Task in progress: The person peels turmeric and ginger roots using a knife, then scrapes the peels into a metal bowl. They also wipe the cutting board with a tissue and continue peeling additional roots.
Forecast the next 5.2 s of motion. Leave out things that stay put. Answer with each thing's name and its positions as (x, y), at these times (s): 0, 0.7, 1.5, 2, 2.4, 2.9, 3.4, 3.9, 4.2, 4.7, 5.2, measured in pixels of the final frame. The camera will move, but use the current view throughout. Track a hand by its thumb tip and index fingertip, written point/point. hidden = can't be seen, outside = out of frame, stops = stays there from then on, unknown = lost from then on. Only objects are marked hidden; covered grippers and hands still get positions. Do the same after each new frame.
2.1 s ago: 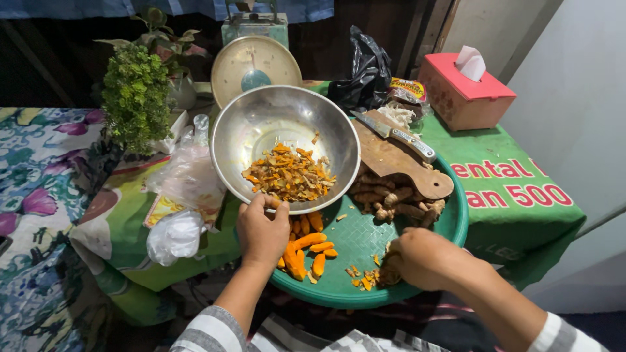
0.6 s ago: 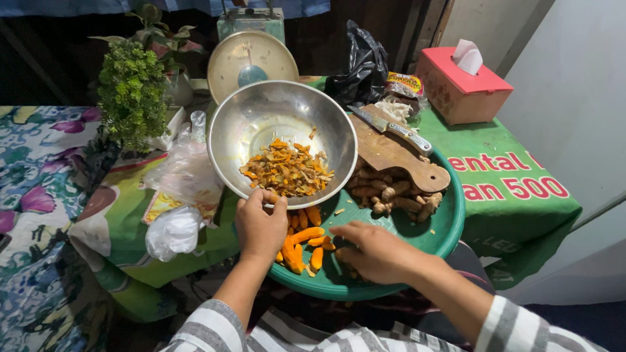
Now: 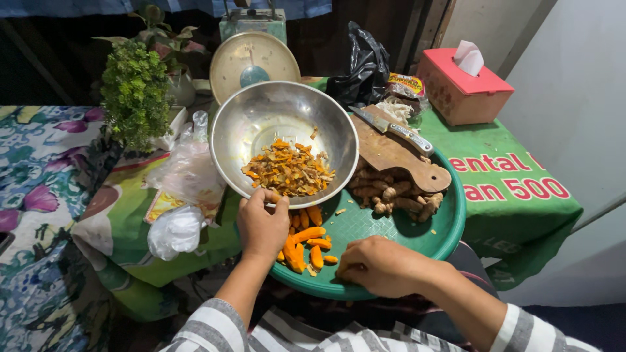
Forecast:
handful of turmeric peels: hidden hidden (383, 261) (368, 268) (362, 268) (366, 219) (370, 179) (286, 169) hidden hidden hidden
right hand: (348, 277)/(343, 277) (327, 267)/(310, 257) (361, 230)/(353, 220) (367, 261)/(358, 255) (361, 272)/(361, 268) (351, 256)/(373, 271) (382, 161)/(370, 163) (357, 169)/(348, 168) (371, 248)/(359, 240) (382, 257)/(376, 241) (391, 256)/(389, 256)

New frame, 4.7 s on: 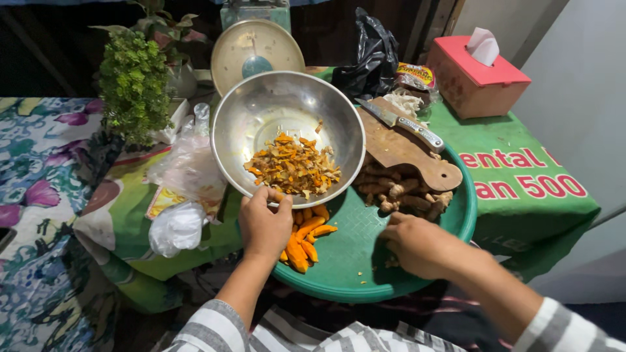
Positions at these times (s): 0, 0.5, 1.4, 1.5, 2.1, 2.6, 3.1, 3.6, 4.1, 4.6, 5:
right hand: (390, 256)/(383, 238) (400, 255)/(397, 255) (374, 243)/(375, 240) (378, 252)/(375, 248) (372, 267)/(370, 254) (393, 259)/(394, 256) (386, 277)/(379, 281) (371, 297)/(366, 289) (324, 153)/(324, 152) (364, 249)/(362, 245) (377, 281)/(364, 283)

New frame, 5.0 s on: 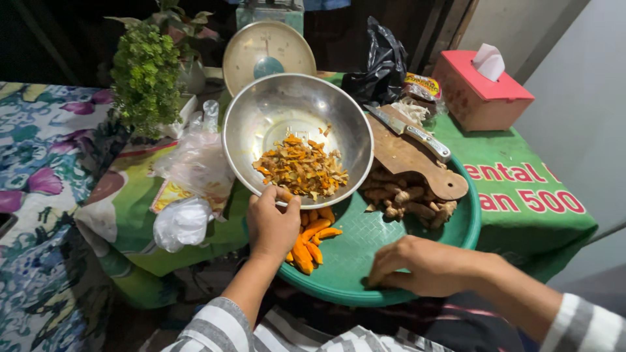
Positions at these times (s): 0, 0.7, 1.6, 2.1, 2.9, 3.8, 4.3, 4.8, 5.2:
round metal bowl: (297, 141) (298, 141) (356, 194) (395, 231) (422, 238) (432, 240) (436, 242) (470, 257) (535, 224)
left hand: (298, 198)/(287, 199) (297, 197)/(276, 184) (298, 220)/(293, 200) (314, 231)/(316, 211) (323, 223)/(327, 205) (338, 223)/(342, 204) (344, 222)/(347, 205) (385, 212)/(394, 193) (438, 207)/(427, 188)
right hand: (385, 286)/(372, 288) (435, 283)/(417, 279) (349, 257)/(320, 215) (407, 281)/(375, 234) (427, 236)/(391, 215) (413, 258)/(389, 219) (438, 204)/(429, 192) (561, 232)/(552, 230) outside/(612, 255)

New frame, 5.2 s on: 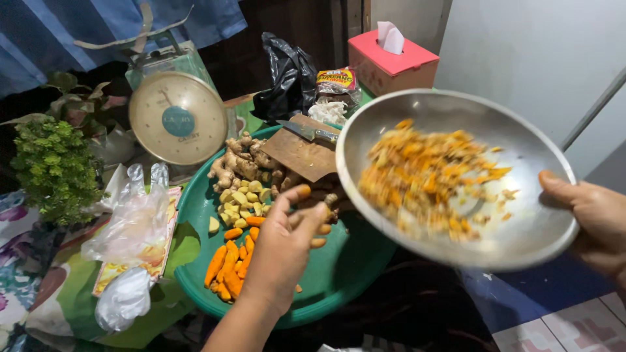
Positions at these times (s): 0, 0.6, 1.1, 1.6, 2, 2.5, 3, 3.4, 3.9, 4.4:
round metal bowl: (456, 178) (445, 121) (432, 123) stops
pile of peeled orange turmeric: (233, 262) (233, 262) (233, 262) (237, 264) (258, 265) (267, 291) stops
left hand: (321, 212)/(314, 194) (314, 281)/(301, 266) (253, 264)/(213, 242) (252, 291)/(216, 264) (283, 293)/(251, 259) (201, 264)/(190, 244) (247, 279)/(242, 268) (249, 286)/(258, 277) (182, 249)/(180, 239) (220, 225)/(195, 214)
right hand: (543, 176)/(519, 187) (487, 137)/(472, 138) (390, 222)/(380, 223) (211, 248)/(223, 226) (254, 253)/(251, 246) (217, 251)/(216, 239) (268, 255)/(267, 242) (268, 245)/(263, 248) (271, 222)/(269, 223) (225, 200)/(232, 179)

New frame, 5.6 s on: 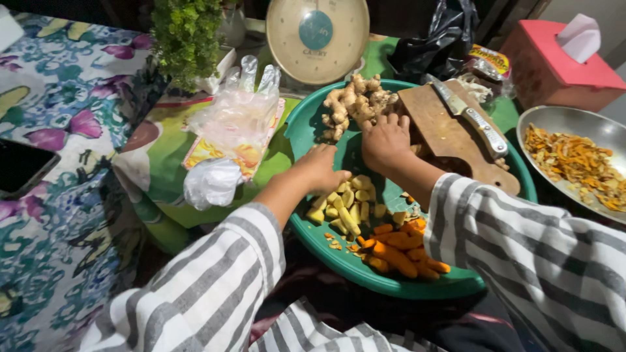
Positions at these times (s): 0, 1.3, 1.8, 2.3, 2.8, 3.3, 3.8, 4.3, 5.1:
pile of peeled yellow ginger pieces: (347, 203) (338, 182) (347, 199) (347, 190) (344, 191) (340, 196) stops
left hand: (350, 171)/(336, 140) (330, 201)/(319, 157) (337, 231)/(329, 161) (335, 214)/(328, 155) (363, 237)/(361, 195) (371, 245)/(375, 235) (384, 244)/(395, 229) (416, 216)/(415, 209) (350, 220)/(353, 214)
right hand: (370, 136)/(370, 132) (336, 191)/(332, 176) (355, 237)/(344, 184) (346, 218)/(349, 167) (409, 246)/(399, 235) (402, 198)/(402, 197) (409, 205)/(409, 202) (434, 208)/(424, 197) (432, 196)/(424, 192)

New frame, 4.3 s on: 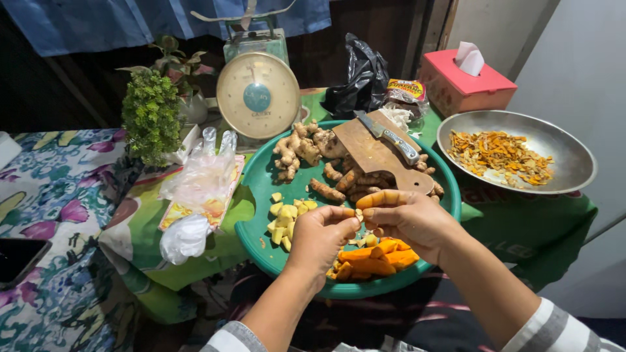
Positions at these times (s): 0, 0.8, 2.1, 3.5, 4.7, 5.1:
knife with patterned white handle: (386, 134) (386, 134) (363, 156) (341, 221) (341, 221) hidden
clear plastic glove: (203, 174) (203, 174) (203, 174) (286, 146) (313, 184) (287, 196)
left hand: (357, 222)/(358, 217) (310, 239)/(314, 234) (312, 228)/(321, 219) (243, 199)/(231, 189) (184, 212)/(187, 203) (180, 219)/(185, 211)
right hand: (371, 213)/(364, 206) (376, 205)/(372, 204) (379, 185)/(371, 156) (284, 163)/(280, 155) (317, 186)/(307, 182) (279, 189)/(273, 194)

